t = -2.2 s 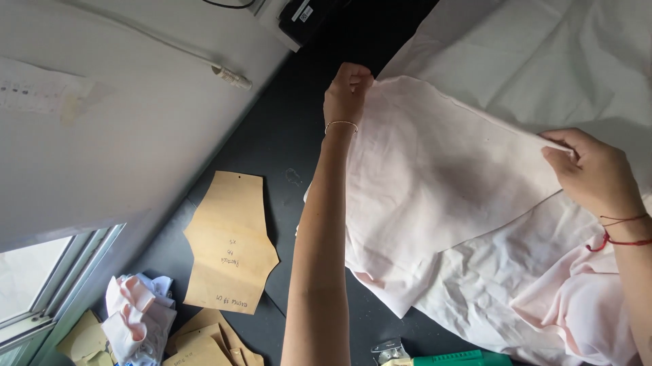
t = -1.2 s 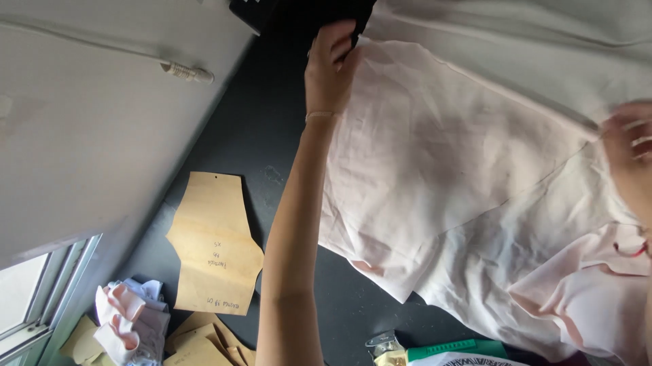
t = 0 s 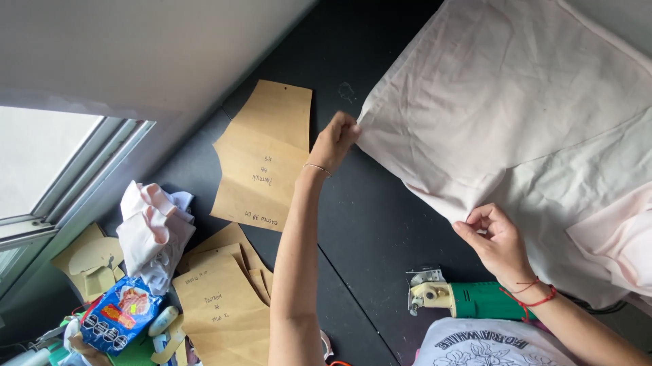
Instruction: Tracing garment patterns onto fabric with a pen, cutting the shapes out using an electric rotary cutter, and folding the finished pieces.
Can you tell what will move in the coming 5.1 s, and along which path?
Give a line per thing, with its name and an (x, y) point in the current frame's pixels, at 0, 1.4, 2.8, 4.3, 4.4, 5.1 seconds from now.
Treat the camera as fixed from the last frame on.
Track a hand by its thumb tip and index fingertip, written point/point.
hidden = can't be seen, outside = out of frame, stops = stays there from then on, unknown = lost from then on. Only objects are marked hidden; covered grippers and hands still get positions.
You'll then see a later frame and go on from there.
pale pink fabric: (530, 142) (483, 115) (477, 143) (626, 165) stops
brown paper pattern piece: (262, 158) (262, 158) (262, 158) (456, 111) (458, 111) (460, 104)
left hand: (359, 128)/(356, 129) (339, 130)/(332, 136) (415, 219)/(422, 208) (410, 188)/(391, 201) (405, 185)/(392, 204) (402, 179)/(398, 199)
right hand: (459, 223)/(471, 221) outside (439, 201)/(436, 166) (515, 121)/(536, 117) (524, 115)/(549, 103) (530, 110)/(549, 97)

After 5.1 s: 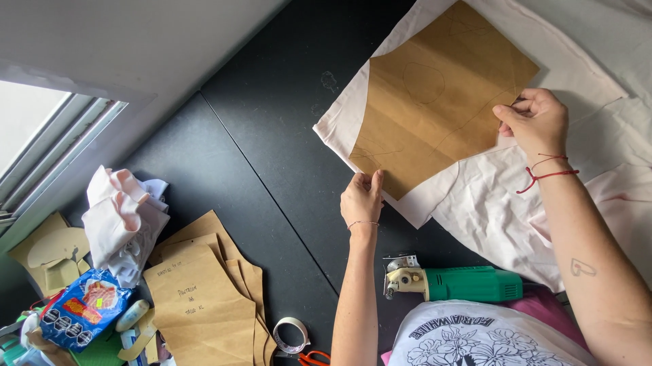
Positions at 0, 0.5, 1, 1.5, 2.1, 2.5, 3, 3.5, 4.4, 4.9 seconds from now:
pale pink fabric: (576, 127) (576, 127) (576, 127) (576, 127) (576, 127) (576, 127) (576, 127) (576, 127) (576, 127) (626, 149)
brown paper pattern piece: (435, 100) (431, 102) (445, 95) (446, 91) (448, 89) (451, 89) (449, 87) (444, 93) stops
left hand: (380, 169)/(375, 189) (376, 170)/(371, 190) (388, 165)/(385, 184) (403, 155)/(400, 154) (459, 132)/(436, 93) (460, 132)/(438, 93) (460, 134)/(438, 95) (463, 154)/(449, 121) (459, 159)/(458, 120) (529, 244)/(539, 224)
right hand: (498, 107)/(515, 96) (492, 108)/(511, 101) (512, 101)/(530, 93) (512, 101)/(531, 92) (512, 101)/(524, 100) (512, 103)/(527, 99) (505, 110)/(528, 81) (457, 115)/(469, 85) (465, 225)/(491, 179) (618, 227)/(618, 216)

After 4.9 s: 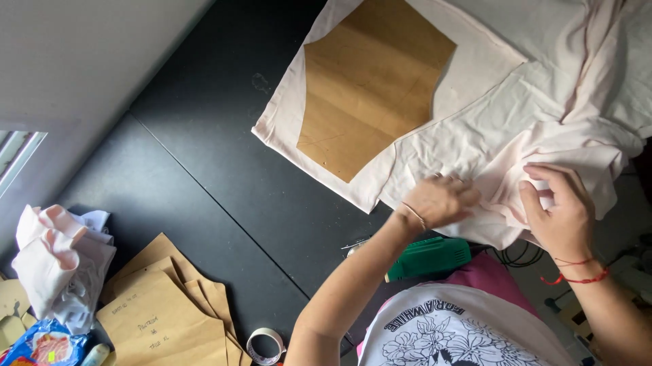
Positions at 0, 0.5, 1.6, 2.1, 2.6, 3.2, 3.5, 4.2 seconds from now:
pale pink fabric: (489, 102) (499, 111) (487, 107) (474, 91) (467, 89) stops
blue pen with white cap: hidden hidden (464, 173) (508, 137) (418, 74) (303, 111) (300, 112) (311, 0)
left hand: (467, 210)/(473, 191) (502, 181)/(487, 172) (447, 146)/(467, 132) (445, 180)/(448, 163) (396, 101)/(373, 71) (387, 107)/(369, 86) (394, 108)/(378, 106) (396, 105)/(369, 72)
right hand: (529, 180)/(527, 170) (493, 243)/(491, 245) (462, 189)/(447, 187) (525, 151)/(532, 142) (414, 69)/(414, 66) (295, 124)/(296, 122) (293, 126)/(290, 124) (302, 20)/(304, 17)

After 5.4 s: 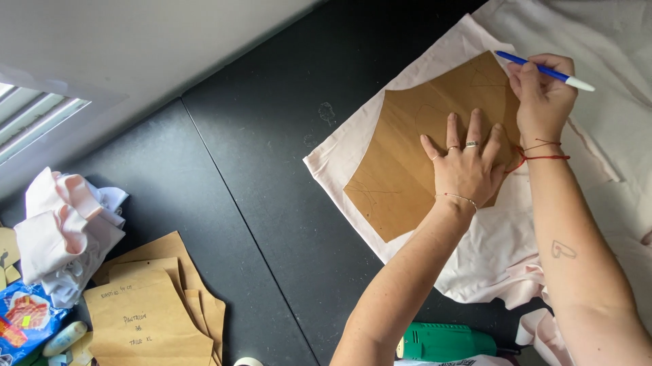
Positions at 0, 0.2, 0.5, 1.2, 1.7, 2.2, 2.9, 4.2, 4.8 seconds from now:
brown paper pattern piece: (428, 142) (428, 142) (428, 142) (428, 142) (428, 142) (428, 142) (428, 142) (428, 142) (392, 148)
blue pen with white cap: (545, 70) (543, 88) (590, 164) (509, 214) (462, 211) (459, 210) (467, 182) (347, 157) (416, 258)
left hand: (504, 161)/(498, 128) (507, 164)/(500, 125) (478, 165)/(504, 125) (466, 181)/(516, 129) (404, 220)/(411, 201) (385, 238)/(400, 216) (408, 244)/(419, 222) (414, 259)/(407, 235) (324, 246)/(321, 235)
right hand: (529, 64)/(532, 61) (533, 81)/(535, 79) (571, 153)/(577, 152) (510, 221)/(513, 215) (449, 221)/(447, 219) (442, 224)/(436, 219) (458, 202)/(456, 192) (334, 168)/(338, 168) (408, 282)/(412, 273)

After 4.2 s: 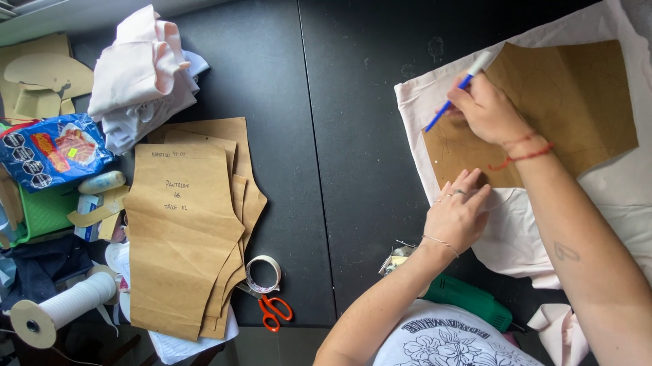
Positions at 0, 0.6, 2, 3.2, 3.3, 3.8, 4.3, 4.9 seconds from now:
brown paper pattern piece: (535, 112) (507, 97) outside hidden hidden hidden hidden hidden
blue pen with white cap: (456, 93) (480, 213) (462, 243) stops
green electric rotary cutter: (455, 293) (455, 293) (455, 293) (439, 301) (426, 311) (393, 250) (393, 229) (426, 216)
left hand: (480, 211)/(486, 185) (417, 160)/(416, 150) outside (359, 232)/(360, 234) (372, 211)/(375, 212) (406, 175)/(436, 178) (412, 172)/(431, 171) (413, 162)/(429, 165)
right hand: (453, 90)/(455, 93) (478, 223)/(482, 218) outside (424, 311)/(446, 292) (418, 310)/(430, 293) (389, 231)/(394, 235) (399, 204)/(410, 207) (435, 192)/(437, 196)

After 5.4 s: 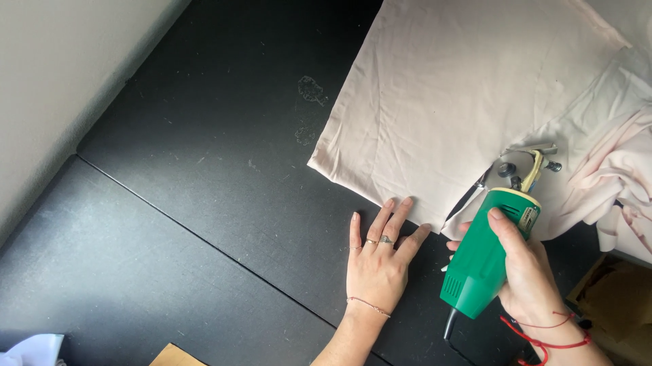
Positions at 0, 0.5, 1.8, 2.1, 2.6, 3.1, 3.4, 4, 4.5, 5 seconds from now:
green electric rotary cutter: (494, 239) (518, 201) outside outside outside outside outside outside outside outside
left hand: (403, 237)/(425, 227) (403, 238)/(425, 226) (455, 257)/(458, 245) (454, 255)/(458, 241) (455, 251)/(455, 239) (456, 251)/(457, 240) (453, 250)/(458, 235) (534, 183)/(536, 156) (540, 178)/(541, 153) (542, 178)/(541, 151)
right hand: (491, 211)/(476, 220) (527, 170)/(504, 183) (585, 185)/(581, 188) (584, 159)/(579, 166) (591, 93)/(583, 103) (604, 69)/(600, 77) (640, 78)/(638, 75) (640, 54)/(617, 39) (611, 18)/(604, 12) outside

